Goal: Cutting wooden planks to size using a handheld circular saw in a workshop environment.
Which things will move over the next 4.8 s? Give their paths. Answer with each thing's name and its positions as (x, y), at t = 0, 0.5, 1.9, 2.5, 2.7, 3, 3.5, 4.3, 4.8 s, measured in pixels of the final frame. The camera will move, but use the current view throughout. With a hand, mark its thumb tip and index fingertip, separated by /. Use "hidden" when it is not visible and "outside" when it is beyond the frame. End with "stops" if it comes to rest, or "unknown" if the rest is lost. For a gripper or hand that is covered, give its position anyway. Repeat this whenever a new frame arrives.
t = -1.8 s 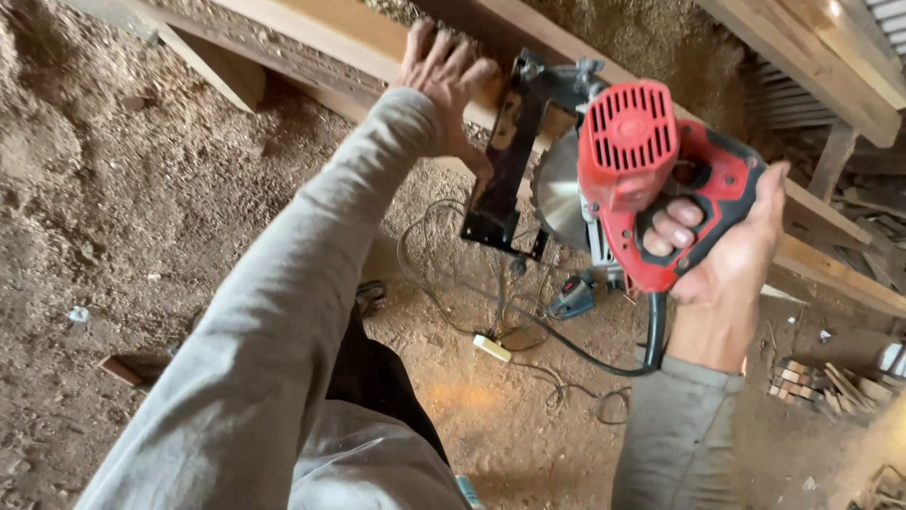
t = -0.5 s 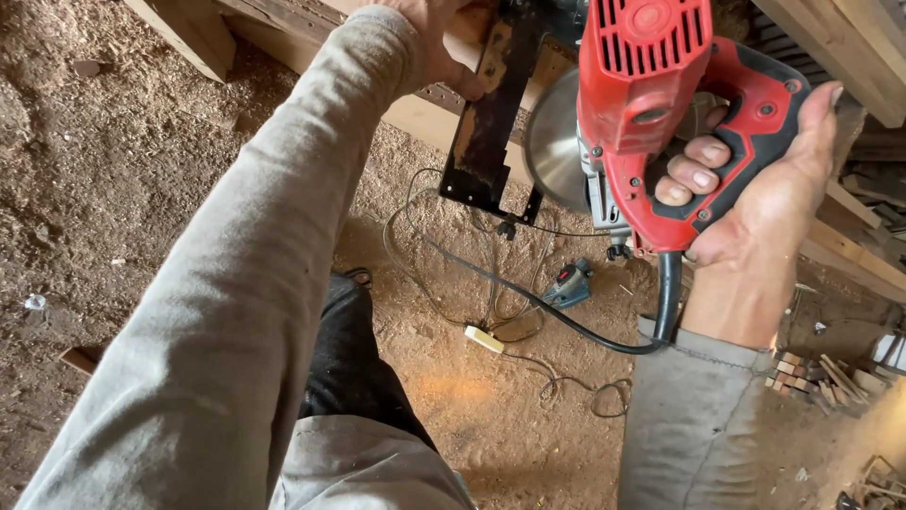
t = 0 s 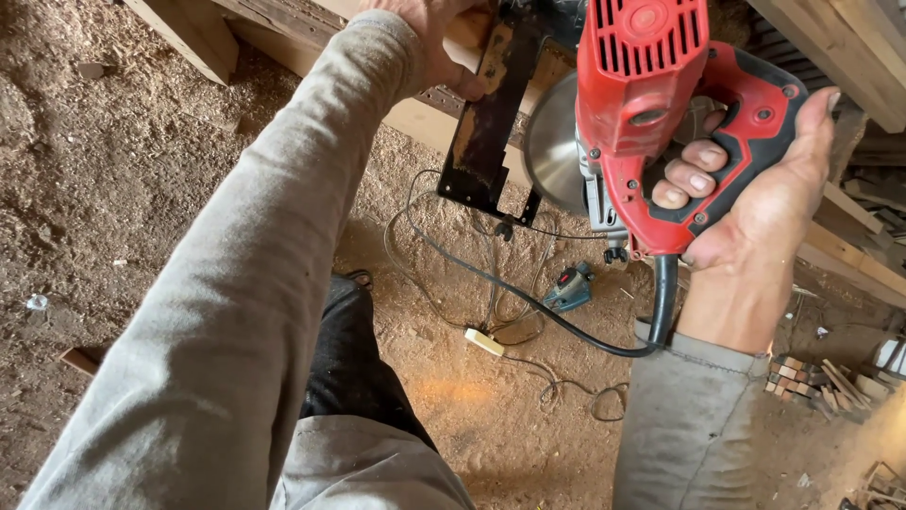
red circular saw: (623, 125) (622, 117) (627, 100) (629, 91) (629, 90) (633, 80) (629, 75) (627, 69) (623, 67)
left hand: (481, 93)/outside (487, 93)/(488, 3) (498, 76)/(479, 2) (501, 71)/(482, 13) (504, 66)/(480, 7) (501, 63)/(478, 17) (505, 54)/(475, 13) (495, 50)/(462, 33) (492, 50)/(465, 27)
right hand: (833, 97)/(719, 128) (834, 91)/(719, 122) (842, 68)/(724, 106) (848, 55)/(728, 95) (846, 51)/(726, 90) (853, 39)/(733, 85) (853, 27)/(729, 67) (853, 18)/(731, 62) (840, 30)/(724, 50)

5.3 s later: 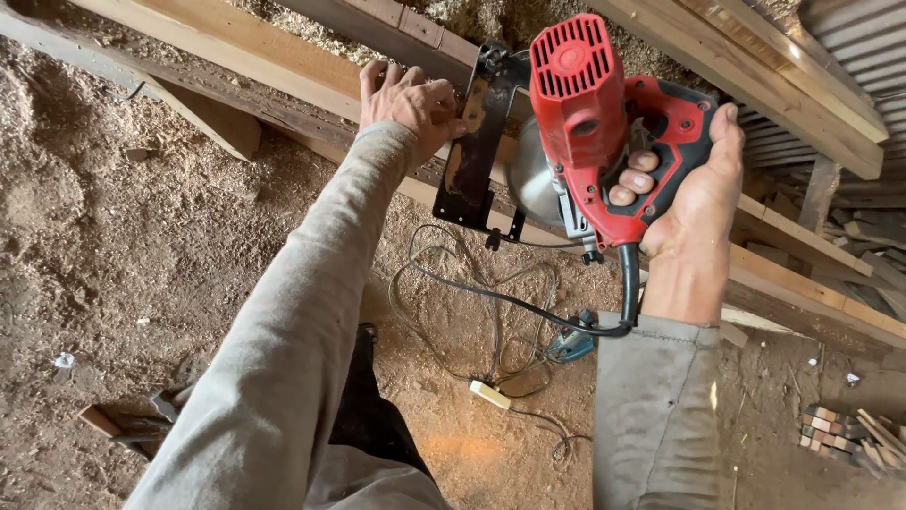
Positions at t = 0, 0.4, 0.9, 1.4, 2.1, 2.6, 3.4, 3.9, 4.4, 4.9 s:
red circular saw: (569, 139) (571, 142) (572, 143) (560, 181) (388, 298) (53, 34) outside (107, 16) outside outside
left hand: (471, 127)/(447, 114) (468, 128)/(446, 117) (450, 137)/(447, 114) (440, 151)/(445, 113) (266, 69)/(331, 38) outside (41, 26)/outside outside outside outside
right hand: (735, 108)/(649, 135) (733, 108)/(648, 140) (734, 108)/(651, 145) (708, 175)/(626, 188) (510, 350)/(436, 358) (202, 9)/(132, 35) outside outside outside outside

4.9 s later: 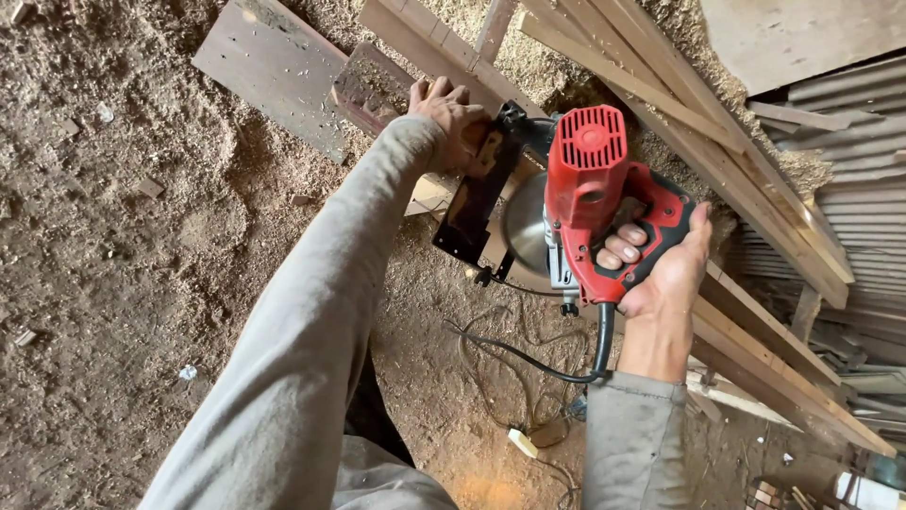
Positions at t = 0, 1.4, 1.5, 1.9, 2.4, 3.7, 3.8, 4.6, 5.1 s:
red circular saw: (572, 207) (573, 195) (573, 194) (574, 192) (572, 188) (585, 179) (587, 176) (607, 153) (611, 153)
left hand: (493, 171)/(488, 112) (481, 156)/(486, 115) (482, 157)/(485, 113) (478, 151)/(485, 111) (490, 158)/(483, 121) (475, 154)/(466, 125) (476, 152)/(464, 124) (469, 132)/(450, 123) (471, 134)/(456, 124)
right hand: (706, 205)/(640, 216) (709, 193)/(644, 205) (709, 192)/(643, 204) (708, 186)/(646, 201) (708, 186)/(642, 197) (714, 170)/(639, 180) (715, 165)/(640, 177) (725, 144)/(665, 161) (726, 144)/(659, 157)

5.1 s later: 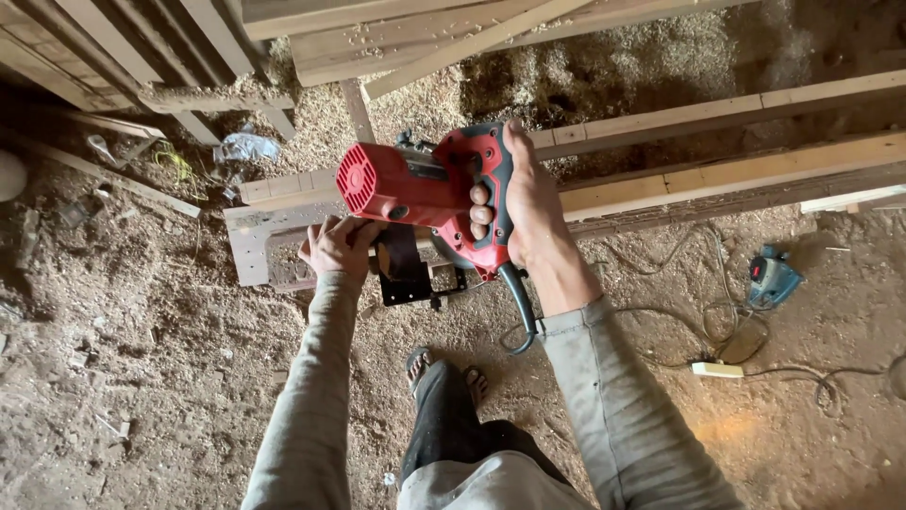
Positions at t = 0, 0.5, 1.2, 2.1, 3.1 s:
red circular saw: (425, 213) (422, 213) (416, 212) (415, 215) (499, 345)
left hand: (380, 226)/(367, 227) (377, 229)/(364, 234) (384, 233)/(372, 231) (374, 261)/(369, 231) (376, 256)/(367, 232)
right hand: (509, 120)/(474, 170) (509, 124)/(472, 169) (519, 117)/(486, 178) (522, 116)/(485, 182) (603, 323)/(566, 374)

